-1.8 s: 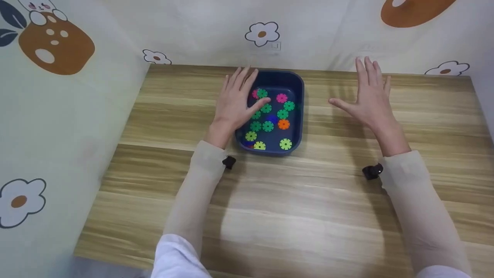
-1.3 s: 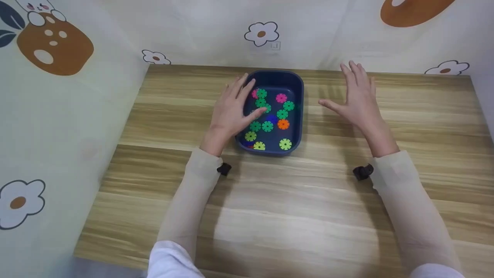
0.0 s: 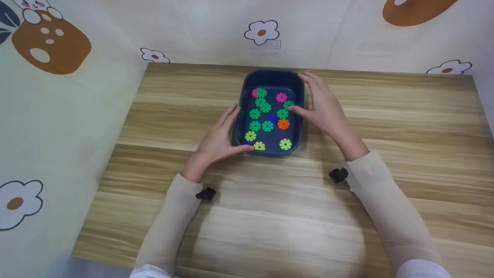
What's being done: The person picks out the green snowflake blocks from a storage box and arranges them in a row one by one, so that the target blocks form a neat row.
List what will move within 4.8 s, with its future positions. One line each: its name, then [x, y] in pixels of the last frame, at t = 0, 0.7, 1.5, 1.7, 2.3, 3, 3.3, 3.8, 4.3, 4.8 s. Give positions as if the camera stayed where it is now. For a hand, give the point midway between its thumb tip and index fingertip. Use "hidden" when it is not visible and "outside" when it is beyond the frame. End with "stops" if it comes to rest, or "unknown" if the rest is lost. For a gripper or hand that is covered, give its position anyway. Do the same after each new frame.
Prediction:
green snowflake block: [267, 126] [267, 126] [267, 126] [267, 127] [263, 130] [264, 121] [269, 114] [281, 103] [297, 91] [308, 87]
right hand: [290, 93] [269, 105] [260, 123] [261, 127] [260, 130] [261, 118] [267, 111] [279, 100] [297, 90] [309, 85]

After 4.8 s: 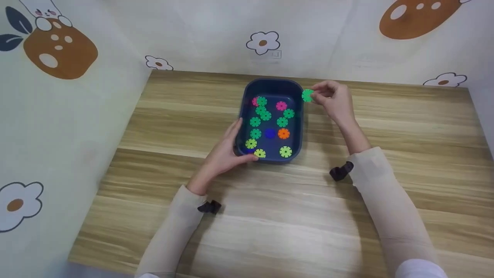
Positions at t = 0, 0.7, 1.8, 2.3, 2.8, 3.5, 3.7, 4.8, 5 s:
green snowflake block: [307, 96] [317, 98] [316, 106] stops
right hand: [309, 94] [319, 98] [319, 107] [320, 103] [315, 97] [305, 92] [301, 92] [271, 102] [266, 105]

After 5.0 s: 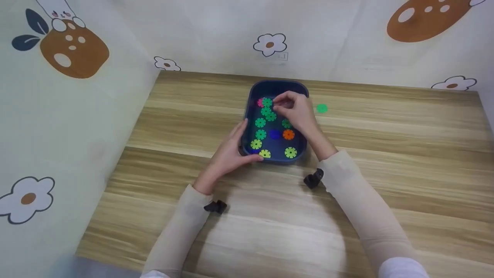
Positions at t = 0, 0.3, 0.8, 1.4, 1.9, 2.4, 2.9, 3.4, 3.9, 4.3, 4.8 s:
green snowflake block: [261, 134] [261, 134] [261, 134] [261, 134] [261, 134] [260, 136] [261, 137] [261, 136] [260, 136] [259, 133] [262, 123]
right hand: [271, 106] [266, 110] [262, 114] [258, 122] [257, 130] [258, 137] [259, 139] [259, 138] [259, 137] [257, 133] [259, 122]

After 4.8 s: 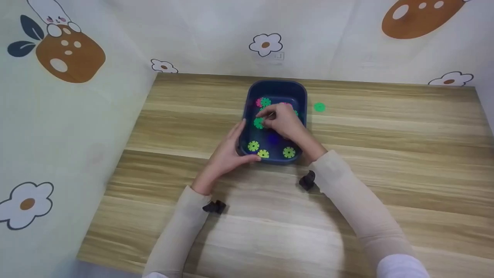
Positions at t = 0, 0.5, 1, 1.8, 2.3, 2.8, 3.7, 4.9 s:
green snowflake block: [259, 123] [270, 109] [292, 98] [320, 93] [326, 96] [329, 100] [331, 107] [331, 108]
right hand: [257, 122] [271, 107] [291, 98] [320, 93] [328, 96] [331, 99] [334, 106] [320, 95]

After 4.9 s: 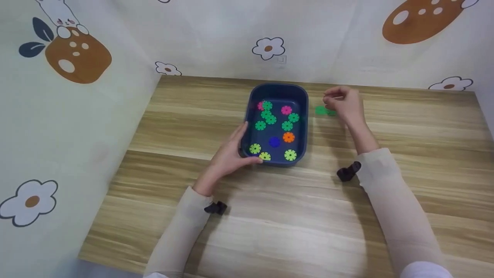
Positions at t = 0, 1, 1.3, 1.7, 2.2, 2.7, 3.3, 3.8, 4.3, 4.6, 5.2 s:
green snowflake block: [260, 125] [260, 125] [260, 125] [260, 125] [260, 131] [262, 133] [259, 131] [264, 120] [284, 102] [299, 96] [327, 98]
right hand: [322, 98] [280, 104] [266, 111] [258, 121] [258, 133] [260, 134] [257, 129] [263, 118] [284, 101] [300, 96] [327, 98]

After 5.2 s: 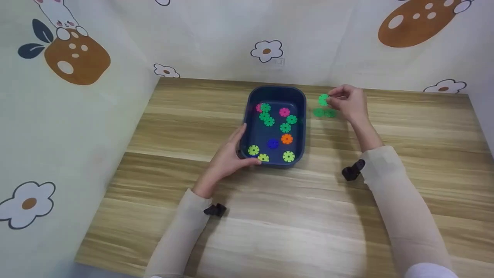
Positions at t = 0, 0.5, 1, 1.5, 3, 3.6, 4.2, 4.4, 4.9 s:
green snowflake block: [324, 100] [336, 105] [340, 113] [341, 113] hidden [341, 114] stops
right hand: [325, 100] [338, 106] [342, 113] [345, 113] [316, 100] [296, 101] [275, 106] [271, 107] [264, 113]

